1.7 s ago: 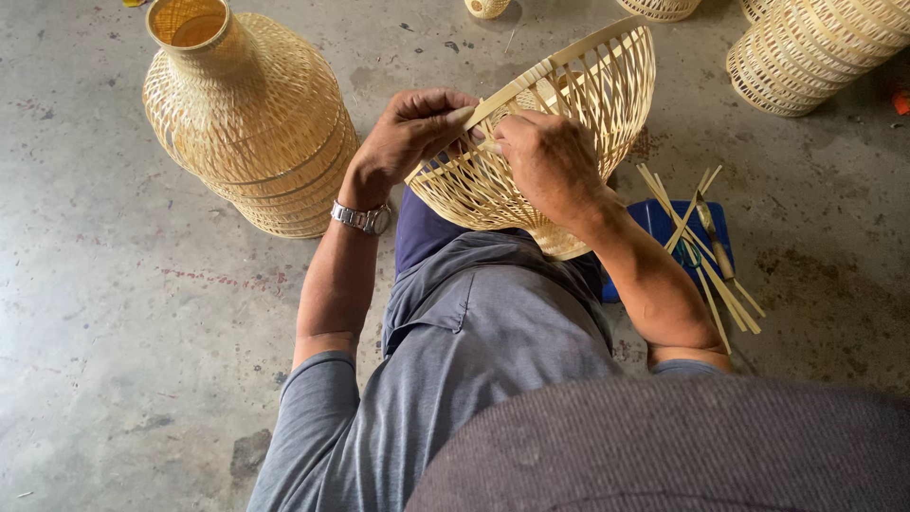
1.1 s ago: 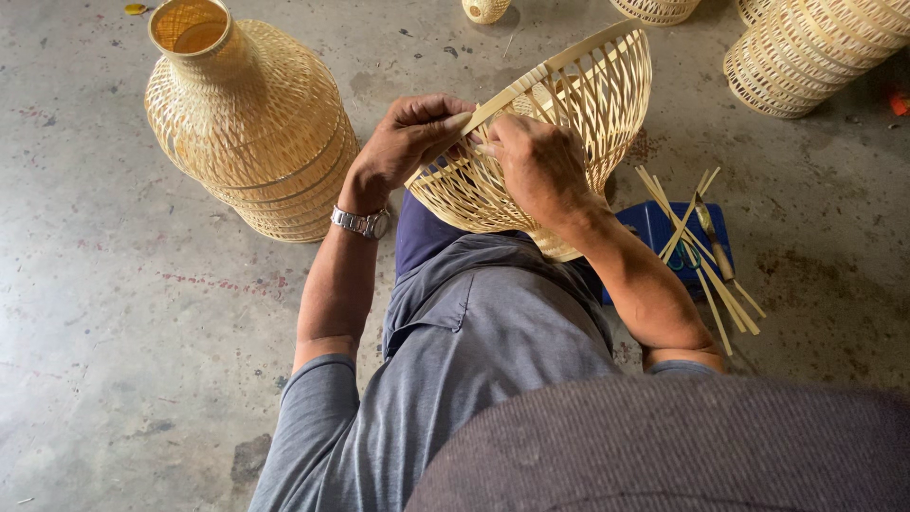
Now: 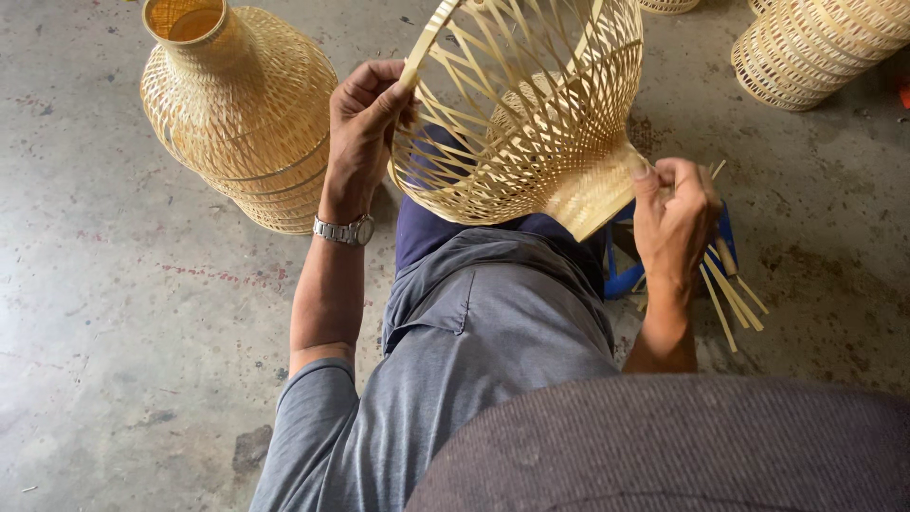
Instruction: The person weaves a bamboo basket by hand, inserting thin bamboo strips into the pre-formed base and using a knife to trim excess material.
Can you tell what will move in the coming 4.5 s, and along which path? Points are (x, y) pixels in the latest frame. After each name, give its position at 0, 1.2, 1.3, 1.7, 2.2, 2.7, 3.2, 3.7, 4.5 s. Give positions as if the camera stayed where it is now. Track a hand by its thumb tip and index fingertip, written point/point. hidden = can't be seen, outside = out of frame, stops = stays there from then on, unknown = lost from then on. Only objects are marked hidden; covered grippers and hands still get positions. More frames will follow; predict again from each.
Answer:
thin bamboo strip: hidden (604, 255) (605, 255) (619, 260) (621, 261) (614, 260) stops
left hand: (403, 83)/(410, 73) (393, 97)/(396, 78) (396, 91)/(396, 77) (398, 90)/(408, 77) (410, 97)/(415, 82) (393, 100)/(409, 75) (400, 101)/(406, 78) stops
right hand: (638, 164)/(656, 183) (583, 180)/(613, 142) (580, 181)/(610, 142) (586, 179)/(619, 136) (586, 179)/(619, 137) (589, 176)/(620, 137) (587, 179)/(619, 138) stops

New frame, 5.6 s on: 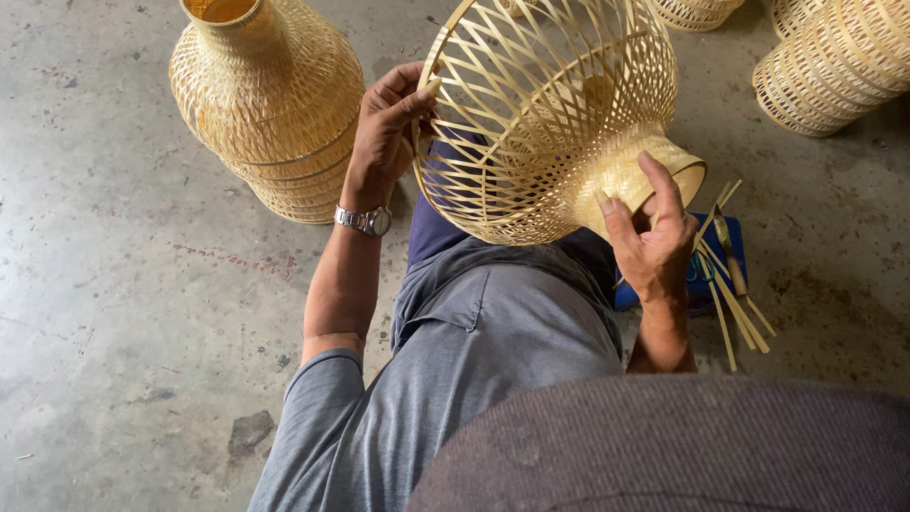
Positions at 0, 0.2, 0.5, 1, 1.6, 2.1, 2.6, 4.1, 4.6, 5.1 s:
unfinished open-weave bamboo basket: (557, 122) (555, 123) (554, 127) (578, 130) (573, 130) (577, 132) (549, 127) (563, 116) (560, 123) (563, 116)
thin bamboo strip: hidden hidden hidden hidden hidden hidden hidden (640, 260) (648, 249) (647, 240)
left hand: (429, 86)/(435, 68) (433, 92)/(442, 75) (442, 98)/(451, 78) (464, 113)/(482, 97) (463, 120)/(481, 102) (467, 126)/(482, 108) (438, 110)/(452, 91) (442, 120)/(448, 122) (436, 109)/(445, 84) (464, 132)/(427, 78)
right hand: (609, 199)/(646, 154) (615, 197)/(649, 155) (634, 187)/(676, 157) (517, 157)/(525, 133) (513, 151)/(504, 126) (518, 147)/(505, 125) (626, 147)/(657, 124) (629, 175)/(638, 177) (632, 155)/(648, 169) (629, 131)/(646, 150)

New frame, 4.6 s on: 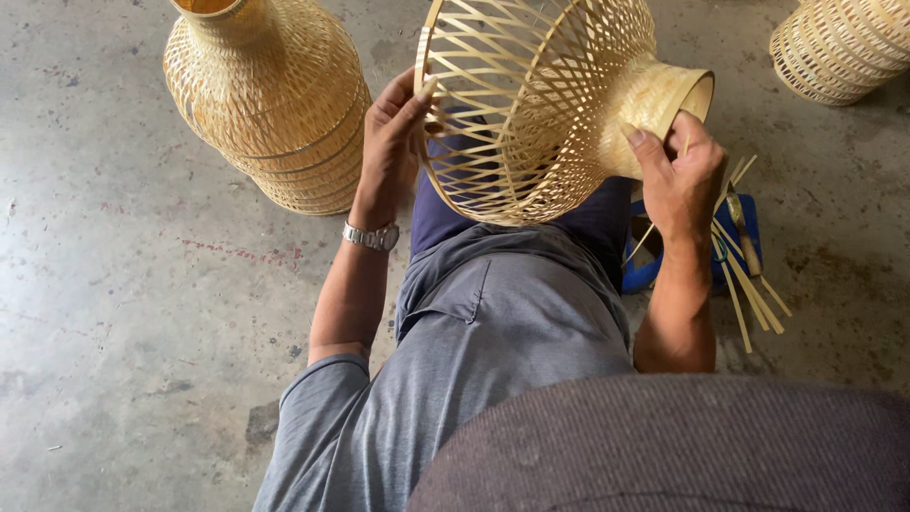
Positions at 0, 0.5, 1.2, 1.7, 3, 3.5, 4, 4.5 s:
left hand: (424, 94)/(433, 66) (454, 116)/(414, 60) (434, 116)/(425, 73) (443, 115)/(415, 67) (420, 115)/(434, 96) (418, 121)/(437, 84) (424, 126)/(439, 106) (409, 109)/(429, 82)
right hand: (633, 129)/(650, 143) (628, 104)/(647, 124) (641, 113)/(654, 125) (630, 120)/(643, 134) (642, 126)/(648, 124) (649, 120)/(656, 118) (644, 125)/(650, 119) (641, 122)/(651, 113)

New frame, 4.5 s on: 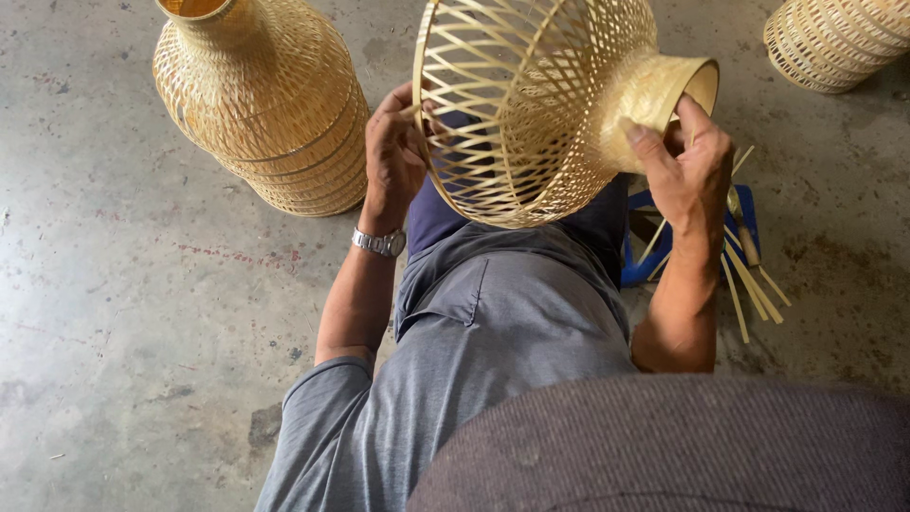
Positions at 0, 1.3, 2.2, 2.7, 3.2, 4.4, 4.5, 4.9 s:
unfinished open-weave bamboo basket: (552, 97) (557, 76) (555, 105) (556, 110) (554, 113) (563, 113) stops
thin bamboo strip: (664, 223) (653, 210) (653, 277) (650, 298) (659, 301) (610, 160) (603, 156) (619, 147)
left hand: (405, 110)/(425, 82) (394, 81)/(404, 58) (415, 58)/(424, 39) (420, 57)/(428, 37) (432, 44)/(442, 26) (442, 69)/(453, 75) (437, 76)/(456, 78) (438, 78)/(457, 78)
right hand: (637, 120)/(647, 110) (646, 100)/(660, 101) (620, 188)/(633, 181) (617, 215)/(625, 209) (628, 216)/(634, 213) (514, 157)/(505, 133) (504, 144)/(500, 134) (501, 131)/(503, 127)

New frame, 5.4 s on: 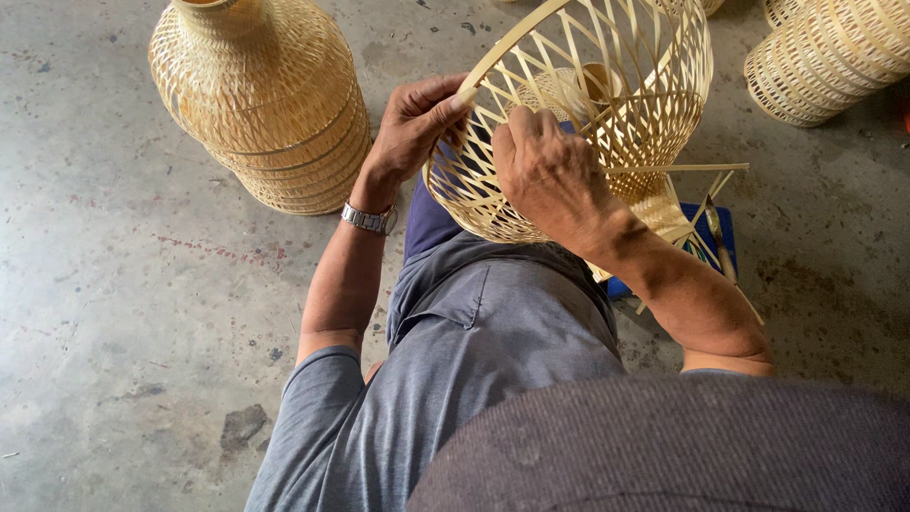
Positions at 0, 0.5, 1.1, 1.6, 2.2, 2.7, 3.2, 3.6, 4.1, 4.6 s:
thin bamboo strip: (626, 169) (632, 169) (643, 178) (658, 178) (606, 177) (617, 174) (628, 171) (628, 172) (630, 162) (624, 166)
left hand: (459, 100)/(477, 81) (460, 104)/(476, 82) (462, 103)/(479, 83) (460, 101)/(477, 85) (456, 98)/(477, 91) (468, 106)/(478, 98) (466, 103)/(475, 101) (459, 96)/(474, 91) (463, 98)/(481, 101) (469, 102)/(467, 109)

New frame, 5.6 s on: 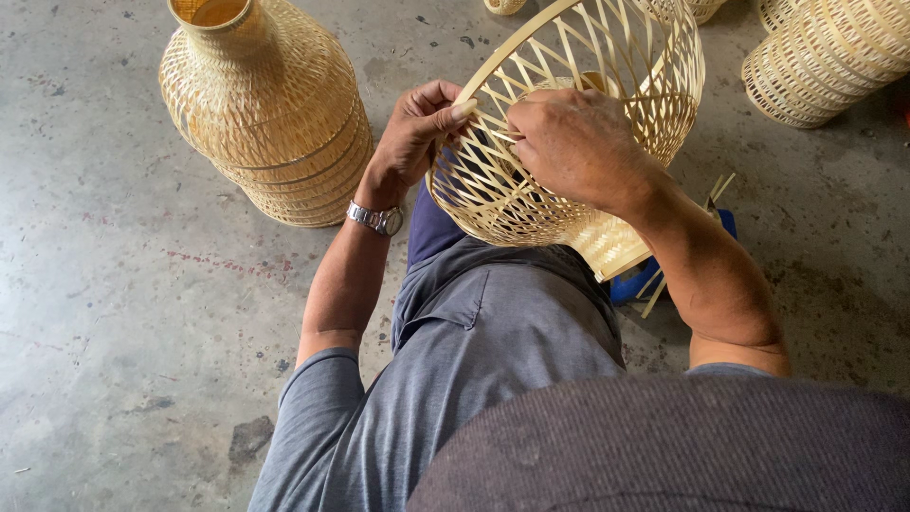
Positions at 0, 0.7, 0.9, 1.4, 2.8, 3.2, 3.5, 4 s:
thin bamboo strip: hidden (632, 169) (634, 169) (626, 168) (610, 174) (603, 179) (628, 188) (642, 200)
left hand: (463, 108)/(468, 102) (456, 103)/(472, 97) (455, 104)/(472, 99) (448, 104)/(470, 100) (440, 112)/(468, 95) (462, 118)/(470, 103) stops
right hand: (517, 143)/(528, 138) (526, 142)/(535, 140) (533, 140)/(539, 141) (519, 147)/(528, 141) (513, 138)/(519, 144) (509, 144)/(512, 145) (551, 155)/(548, 141) (518, 183)/(507, 155)

